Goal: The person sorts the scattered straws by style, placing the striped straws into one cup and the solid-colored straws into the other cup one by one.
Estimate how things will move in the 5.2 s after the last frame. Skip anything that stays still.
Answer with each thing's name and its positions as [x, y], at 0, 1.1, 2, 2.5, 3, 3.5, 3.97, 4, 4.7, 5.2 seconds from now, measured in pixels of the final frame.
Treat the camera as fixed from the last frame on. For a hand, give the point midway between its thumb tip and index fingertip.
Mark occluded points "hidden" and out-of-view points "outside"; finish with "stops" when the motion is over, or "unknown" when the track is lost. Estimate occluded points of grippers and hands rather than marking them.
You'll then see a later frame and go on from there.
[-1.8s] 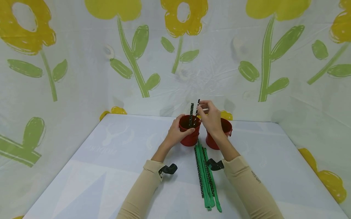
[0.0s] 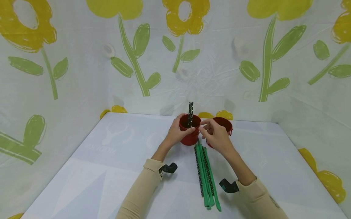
right hand: [199, 127] [201, 151] [201, 154] [202, 155] stops

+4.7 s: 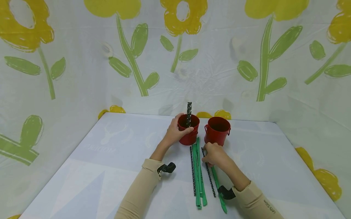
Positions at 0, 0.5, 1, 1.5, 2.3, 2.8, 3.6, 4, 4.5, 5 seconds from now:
black patterned straw: [208, 172] [208, 172] [209, 171] [210, 167] [210, 159] [208, 150] [206, 134] [208, 131] [208, 131] [208, 128]
right hand: [201, 157] [201, 157] [201, 155] [202, 150] [203, 143] [205, 134] [207, 125] [210, 121] [210, 123] [207, 123]

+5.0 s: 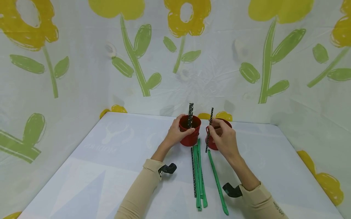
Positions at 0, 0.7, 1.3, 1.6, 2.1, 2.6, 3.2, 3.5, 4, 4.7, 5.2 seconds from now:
black patterned straw: [210, 130] [205, 114] [203, 105] [203, 107] [198, 112] [197, 112] [192, 117] [192, 117] hidden hidden hidden
right hand: [209, 124] [205, 110] [203, 102] [203, 104] [199, 108] [197, 108] [197, 110] [198, 112] [199, 119] [192, 139] [188, 151]

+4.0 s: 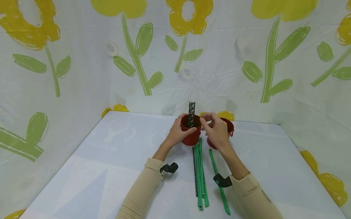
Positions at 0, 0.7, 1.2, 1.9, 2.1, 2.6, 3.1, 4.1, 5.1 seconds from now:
black patterned straw: [195, 172] [195, 172] [195, 172] [195, 172] [196, 172] [195, 171] [193, 171] [195, 171] [200, 165]
right hand: [200, 118] [194, 139] [189, 150] [188, 157] [189, 157] [189, 158] [188, 163] [187, 161] [192, 154]

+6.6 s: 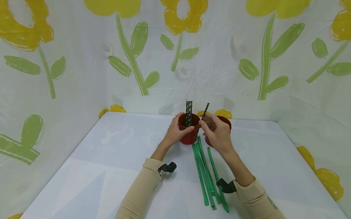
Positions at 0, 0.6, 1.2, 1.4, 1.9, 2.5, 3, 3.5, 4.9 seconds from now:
black patterned straw: [201, 122] [201, 105] [197, 104] [197, 103] [189, 116] hidden hidden hidden hidden
right hand: [200, 120] [201, 99] [197, 99] [196, 98] [198, 103] [201, 110] [207, 114] [212, 117] [216, 121]

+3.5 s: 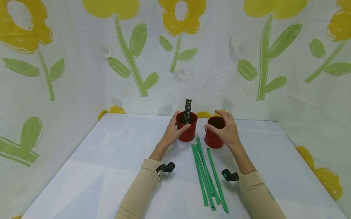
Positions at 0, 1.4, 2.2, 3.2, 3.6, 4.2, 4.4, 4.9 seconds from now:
green wrapped straw: [207, 170] [207, 170] [207, 170] [195, 163] [193, 161] [193, 158] [194, 156] [196, 152]
pair of green wrapped straws: [205, 177] [205, 177] [205, 177] [188, 173] stops
left hand: [182, 117] [188, 118] [202, 150] [201, 151] [200, 148] [199, 143] [199, 142] [199, 137]

